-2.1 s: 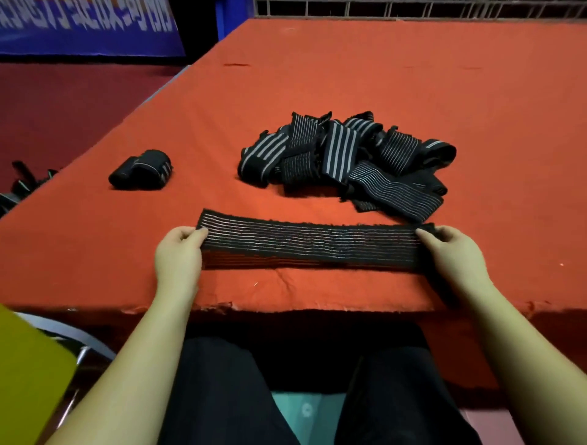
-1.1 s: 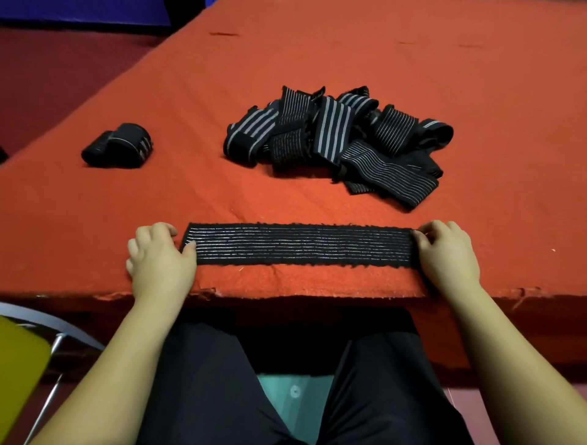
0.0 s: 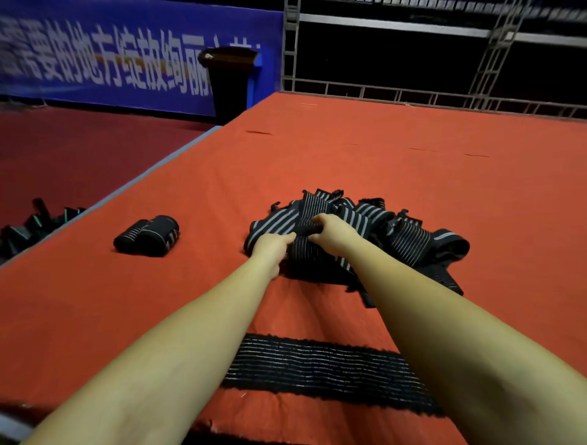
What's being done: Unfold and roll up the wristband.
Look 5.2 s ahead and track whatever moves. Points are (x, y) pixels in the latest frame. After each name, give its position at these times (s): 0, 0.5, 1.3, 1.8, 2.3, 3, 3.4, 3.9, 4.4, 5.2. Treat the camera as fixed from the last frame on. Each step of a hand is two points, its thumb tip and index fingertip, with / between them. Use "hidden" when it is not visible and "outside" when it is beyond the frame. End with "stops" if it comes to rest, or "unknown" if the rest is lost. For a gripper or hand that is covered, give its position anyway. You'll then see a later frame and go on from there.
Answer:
black wristband with thin stripes: (326, 371) (326, 371) (326, 371) (326, 371) (326, 371) (326, 371) (326, 371) hidden hidden (336, 385)
black wristband with thin stripes: (308, 228) (306, 229) (316, 223) (319, 238) (320, 281) (311, 350) (310, 361) (308, 364) (310, 364) (363, 369)
left hand: (295, 236)/(294, 242) (298, 242)/(307, 235) (289, 199)/(299, 198) (241, 208)/(246, 205) (201, 260)/(202, 255) (190, 328)/(188, 324) (196, 335)/(193, 335) (197, 337)/(194, 334) (196, 345)/(192, 331) (355, 336)/(349, 303)
right hand: (309, 236)/(314, 220) (309, 232)/(320, 227) (339, 243)/(337, 236) (401, 265)/(391, 258) (434, 299)/(427, 296) (442, 349)/(437, 338) (440, 371)/(443, 343) (444, 379)/(441, 350) (443, 379)/(451, 360) (414, 354)/(409, 348)

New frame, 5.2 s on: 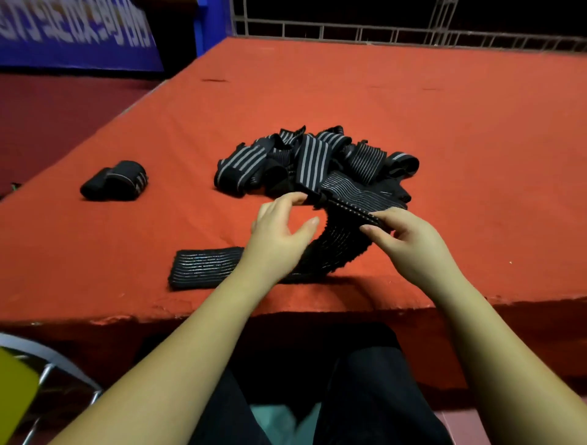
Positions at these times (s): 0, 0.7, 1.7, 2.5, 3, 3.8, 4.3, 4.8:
black wristband with thin stripes: (307, 270) (306, 219) (279, 269) (279, 270) (279, 276) (279, 271) (278, 266) (281, 265)
black wristband with thin stripes: (326, 250) (315, 214) (281, 268) (282, 272) (281, 278) (281, 274) (281, 269) (284, 268)
left hand: (316, 219)/(309, 197) (299, 141)/(312, 138) (264, 233)/(271, 231) (265, 244)/(271, 232) (266, 234)/(271, 232) (266, 238)/(271, 231) (266, 237)/(272, 225) (268, 243)/(272, 239)
right hand: (363, 229)/(359, 225) (360, 117)/(310, 138) (292, 234)/(287, 219) (298, 242)/(293, 232) (296, 237)/(288, 224) (294, 239)/(291, 238) (288, 236)/(281, 228) (295, 238)/(294, 235)

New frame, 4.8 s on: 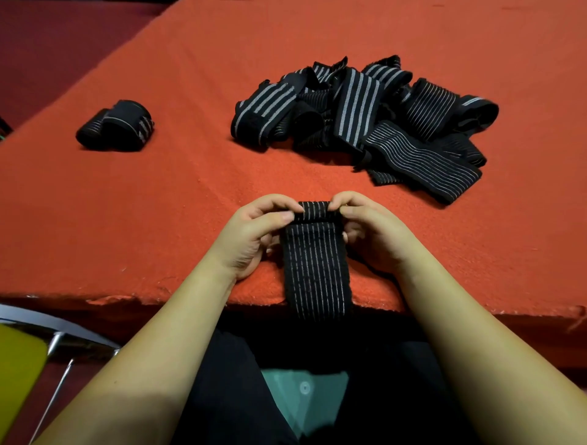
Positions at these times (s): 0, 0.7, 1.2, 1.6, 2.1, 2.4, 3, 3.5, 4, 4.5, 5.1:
black wristband with thin stripes: (316, 257) (315, 258) (312, 258) (312, 254) (312, 253) (313, 252) (311, 253) (314, 255) (307, 251) (305, 245) (308, 233)
black wristband with thin stripes: (316, 252) (315, 254) (312, 254) (312, 250) (312, 249) (313, 247) (311, 248) (314, 250) (307, 247) (304, 243) (308, 233)
left hand: (297, 217)/(302, 214) (299, 215)/(306, 199) (292, 214)/(301, 207) (293, 201)/(303, 202) (295, 215)/(301, 193) (300, 221)/(302, 201) (296, 203)/(299, 203) (306, 214)/(305, 201) (298, 222)/(297, 196) (293, 206)/(291, 195) (306, 219)/(295, 189)
right hand: (332, 214)/(333, 211) (328, 204)/(314, 194) (326, 212)/(326, 208) (327, 218)/(322, 178) (329, 205)/(316, 191) (328, 215)/(321, 197) (322, 216)/(315, 192) (331, 199)/(310, 194) (323, 223)/(313, 200) (321, 212)/(310, 187) (324, 209)/(314, 182)

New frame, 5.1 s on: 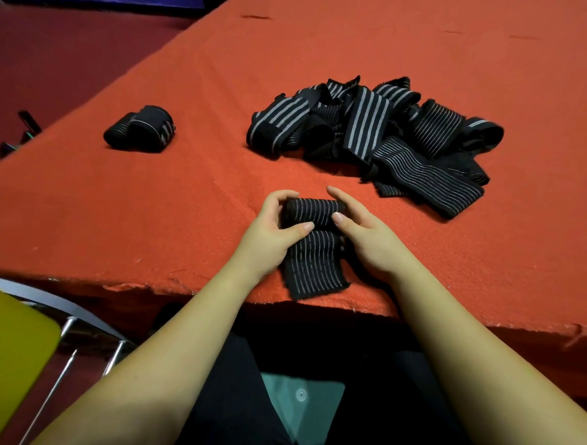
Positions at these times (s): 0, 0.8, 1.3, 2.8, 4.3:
black wristband with thin stripes: (314, 237) (306, 227) (308, 222) (238, 159) (178, 130)
black wristband with thin stripes: (314, 237) (306, 227) (308, 222) (238, 159) (178, 130)
left hand: (312, 224)/(304, 194) (300, 212)/(293, 197) (303, 221)/(295, 204) (241, 170)/(227, 147) (203, 153)/(207, 147)
right hand: (329, 215)/(322, 189) (321, 229)/(316, 197) (322, 226)/(315, 197) (254, 150)/(247, 148) (239, 162)/(231, 163)

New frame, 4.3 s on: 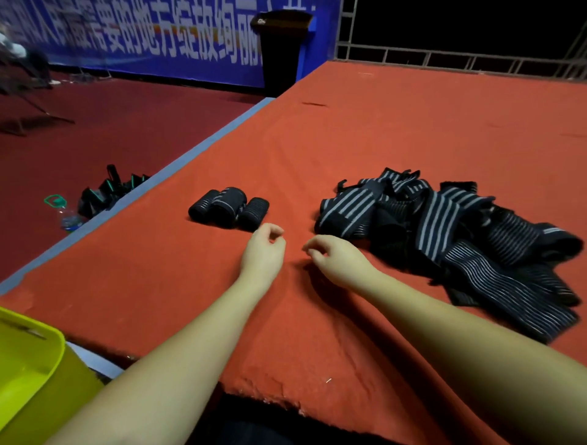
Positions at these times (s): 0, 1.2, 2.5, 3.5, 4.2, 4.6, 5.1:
black wristband with wide gray stripes: (349, 210) (329, 218) (328, 179) (415, 295) (434, 366) (441, 369) (440, 369)
left hand: (279, 240)/(282, 233) (310, 211)/(304, 224) (314, 108)/(320, 93) (230, 219)/(235, 225) (271, 276)/(287, 285) (264, 292)/(257, 281) (262, 304)/(257, 291)
right hand: (312, 252)/(302, 251) (375, 191)/(363, 173) (356, 195)/(359, 217) (539, 284)/(541, 279) outside outside outside

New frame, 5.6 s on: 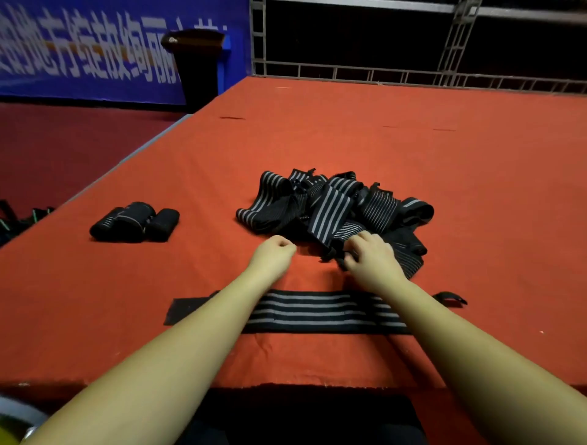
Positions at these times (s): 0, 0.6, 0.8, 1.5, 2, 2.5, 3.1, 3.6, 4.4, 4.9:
black wristband with wide gray stripes: (330, 214) (327, 204) (327, 196) (344, 227) (365, 211) (372, 198) (333, 217) (309, 257) (309, 305) (309, 309)
left hand: (292, 246)/(296, 251) (304, 216)/(309, 217) (303, 202)/(309, 202) (323, 181)/(340, 199) (335, 164)/(339, 170) (305, 140)/(309, 146) (236, 171)/(235, 171) (173, 220)/(174, 222) (164, 292)/(165, 312) (169, 299)/(168, 320)
right hand: (346, 252)/(347, 248) (324, 256)/(332, 244) (326, 249)/(328, 250) (353, 229)/(336, 216) (393, 222)/(375, 215) (447, 239)/(449, 231) (425, 253)/(414, 249) (431, 273)/(427, 267) (437, 286)/(458, 263) (436, 301)/(449, 277)

